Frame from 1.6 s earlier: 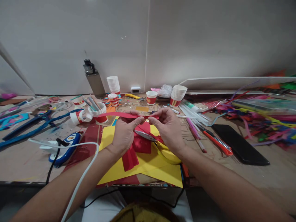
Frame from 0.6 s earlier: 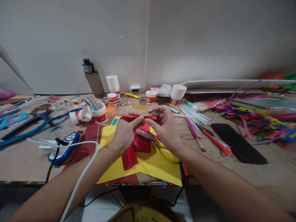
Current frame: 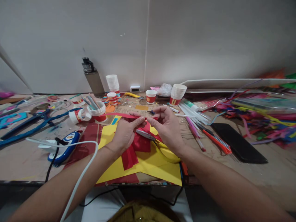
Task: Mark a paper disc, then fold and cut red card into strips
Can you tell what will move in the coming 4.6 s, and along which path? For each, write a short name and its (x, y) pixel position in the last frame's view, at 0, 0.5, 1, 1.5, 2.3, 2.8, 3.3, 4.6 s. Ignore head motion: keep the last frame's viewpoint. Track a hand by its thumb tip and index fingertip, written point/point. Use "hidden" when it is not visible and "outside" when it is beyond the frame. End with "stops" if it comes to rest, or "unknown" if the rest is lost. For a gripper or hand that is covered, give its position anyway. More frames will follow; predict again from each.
left hand: (146, 117)/(140, 117) (144, 118)/(140, 118) (142, 115)/(137, 115) (140, 114)/(136, 110) (137, 113)/(134, 111) (136, 111)/(133, 110) (138, 113)/(136, 112) (137, 113)/(134, 113)
right hand: (148, 118)/(154, 112) (147, 118)/(150, 115) (150, 114)/(148, 110) (149, 117)/(150, 116) (149, 119)/(151, 117) (149, 119)/(151, 117) (145, 124)/(146, 118) (148, 122)/(148, 125)

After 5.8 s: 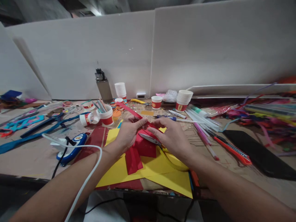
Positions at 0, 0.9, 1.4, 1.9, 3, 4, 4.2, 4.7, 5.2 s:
narrow red card strip: (140, 117) (140, 116) (140, 118) (144, 119) (143, 123) (146, 125) (146, 125) (148, 125) (147, 127)
left hand: (148, 119)/(146, 121) (143, 117)/(143, 115) (146, 117)/(143, 118) (148, 121)/(149, 119) (145, 118)/(144, 121) (143, 119)/(143, 117) (144, 120)/(142, 119) (139, 118)/(141, 114) (139, 117)/(137, 117)
right hand: (150, 127)/(150, 126) (151, 127)/(152, 130) (151, 128)/(152, 131) (152, 127)/(151, 130) (150, 130)/(150, 132) (150, 130)/(151, 133) (150, 130)/(151, 134) stops

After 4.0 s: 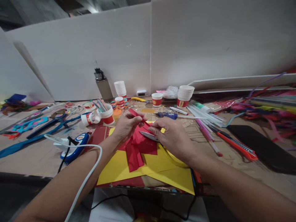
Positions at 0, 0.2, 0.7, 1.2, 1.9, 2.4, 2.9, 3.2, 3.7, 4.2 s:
narrow red card strip: (146, 123) (145, 123) (148, 123) (147, 125) (147, 126) (161, 137) (150, 129) (156, 138) (156, 140) (155, 135)
left hand: (143, 117)/(143, 115) (143, 117)/(142, 116) (138, 115)/(141, 112) (138, 115)/(137, 115) (136, 110)/(133, 115) (140, 109)/(143, 114) (145, 114)/(140, 118) (145, 113)/(139, 119) (138, 108)/(135, 112) (149, 117)/(147, 122)
right hand: (150, 127)/(152, 131) (150, 128)/(152, 132) (150, 127)/(151, 132) (149, 129)/(151, 134) (149, 129)/(151, 134) (148, 126)/(154, 135) (147, 129)/(150, 134) (147, 129)/(150, 136) (145, 130)/(150, 137) (146, 126)/(151, 133)

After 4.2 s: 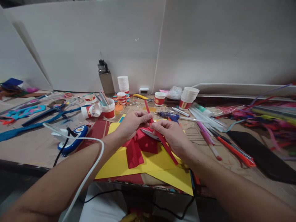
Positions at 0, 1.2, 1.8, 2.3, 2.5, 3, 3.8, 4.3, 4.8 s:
narrow red card strip: (158, 134) (157, 135) (146, 122) (142, 118) (141, 116) (140, 115) (148, 115) (144, 118) (148, 118)
left hand: (154, 115)/(151, 120) (155, 117)/(149, 124) (147, 107)/(141, 114) (137, 98)/(133, 105) (134, 96)/(130, 103) (136, 98)/(132, 105) (155, 118)/(147, 121) (146, 107)/(139, 112) (154, 116)/(152, 122)
right hand: (150, 124)/(154, 132) (150, 124)/(153, 132) (145, 133)/(149, 143) (146, 132)/(149, 141) (146, 132)/(149, 140) (156, 118)/(153, 129) (149, 128)/(154, 138) (146, 132)/(149, 141) (154, 120)/(153, 129)

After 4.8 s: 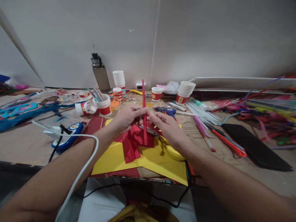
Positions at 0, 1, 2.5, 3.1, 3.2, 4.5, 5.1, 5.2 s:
narrow red card strip: (144, 113) (152, 126) (173, 116) (176, 117) (163, 102) (163, 96) (142, 90) (142, 93)
left hand: (150, 110)/(148, 117) (158, 121)/(155, 129) (165, 138)/(158, 143) (157, 139)/(150, 141) (156, 124)/(151, 128) (152, 122)/(148, 126) (151, 111)/(148, 111) (151, 112)/(148, 111)
right hand: (149, 115)/(149, 123) (155, 113)/(155, 120) (184, 91)/(179, 96) (198, 86)/(194, 89) (201, 85)/(196, 89) (197, 87)/(194, 92) (144, 121)/(147, 114) (144, 121)/(147, 115)

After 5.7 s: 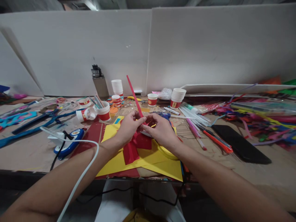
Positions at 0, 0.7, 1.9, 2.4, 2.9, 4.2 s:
right hand: (143, 126)/(143, 120) (146, 124)/(143, 121) (148, 124)/(146, 121) (162, 119)/(162, 116) (233, 138)/(248, 141) (244, 142)/(241, 143)

